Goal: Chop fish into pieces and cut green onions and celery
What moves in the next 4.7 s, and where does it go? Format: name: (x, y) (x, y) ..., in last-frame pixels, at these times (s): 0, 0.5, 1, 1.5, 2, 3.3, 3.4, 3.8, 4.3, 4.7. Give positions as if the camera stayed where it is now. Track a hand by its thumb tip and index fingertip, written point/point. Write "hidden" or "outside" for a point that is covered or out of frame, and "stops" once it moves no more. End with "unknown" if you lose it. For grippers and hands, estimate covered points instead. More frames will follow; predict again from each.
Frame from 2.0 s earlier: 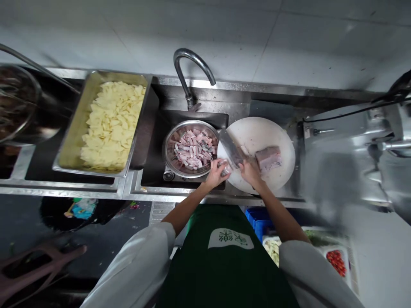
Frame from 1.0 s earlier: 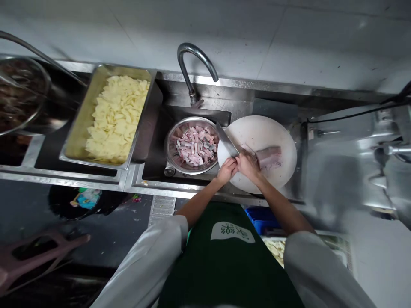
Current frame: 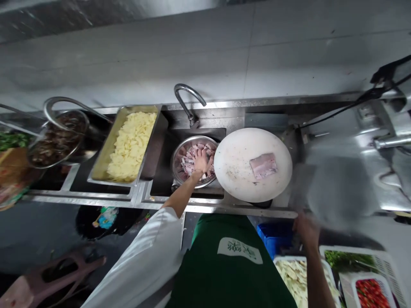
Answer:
steel cleaver: (302, 190) (311, 208) (250, 159) (250, 172) (252, 141) (237, 151) (238, 146) (237, 169) (231, 146) (237, 178)
raw fish slab: (259, 168) (258, 179) (237, 180) (237, 174) (233, 172) (229, 175) (230, 175) (234, 168) (229, 171) (235, 165)
left hand: (181, 154)/(178, 149) (220, 166)/(217, 161) (191, 170)/(193, 171) (204, 178)/(206, 176) (199, 177)/(201, 176) (205, 178)/(207, 177) (199, 176)/(201, 176) (205, 178)/(208, 178) (200, 177)/(202, 176) (203, 180)/(206, 180)
right hand: (267, 206)/(264, 213) (266, 218)/(263, 222) (224, 181)/(226, 181) (226, 194)/(227, 194) (219, 172)/(222, 172) (211, 172)/(212, 173) (212, 166)/(213, 166) (214, 195)/(215, 195) (207, 165)/(208, 163) (213, 201)/(214, 202)

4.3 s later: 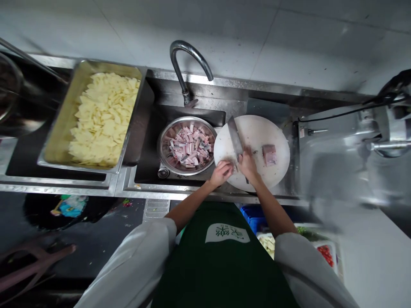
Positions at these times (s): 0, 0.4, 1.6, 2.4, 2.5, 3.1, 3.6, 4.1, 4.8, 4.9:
steel cleaver: (235, 137) (237, 169) (299, 195) (271, 177) (257, 162) (252, 161) (245, 156) (256, 138) (266, 135) (249, 139)
raw fish slab: (235, 163) (240, 158) (203, 156) hidden hidden hidden hidden hidden hidden hidden
square raw fish slab: (270, 155) (270, 155) (270, 155) (243, 169) (241, 166) (239, 161) (237, 163) (240, 163) (238, 162) (234, 162)
left hand: (199, 166)/(201, 165) (201, 169)/(204, 168) (185, 149)/(185, 147) (202, 155)/(197, 152) (198, 158)/(193, 154) (201, 162)/(201, 159) (203, 163)/(203, 161) (199, 161)/(201, 160) (188, 158)/(190, 159) (191, 159)/(193, 159)
right hand: (209, 154)/(208, 152) (212, 189)/(211, 191) (258, 196)/(256, 204) (237, 187)/(235, 188) (229, 175)/(228, 175) (226, 177)/(225, 179) (215, 174)/(215, 174) (223, 165)/(223, 165) (223, 165)/(224, 165) (216, 167)/(216, 167)

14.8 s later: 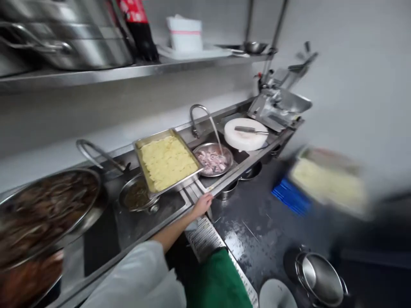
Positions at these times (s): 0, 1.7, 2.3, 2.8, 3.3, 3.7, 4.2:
pile of chopped fish strips: (211, 161) (190, 152) (192, 153) (195, 156) (193, 149) (194, 154) (196, 150)
left hand: (178, 200)/(183, 200) (172, 162)/(173, 167) (171, 161)/(166, 165) (176, 168)/(176, 171) unknown

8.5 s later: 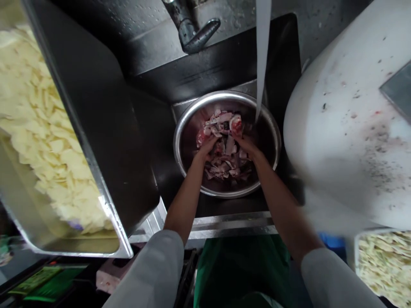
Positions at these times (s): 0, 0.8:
left hand: (190, 129)/(190, 134) (198, 142)/(199, 126)
right hand: (198, 131)/(197, 133) (195, 136)/(197, 145)

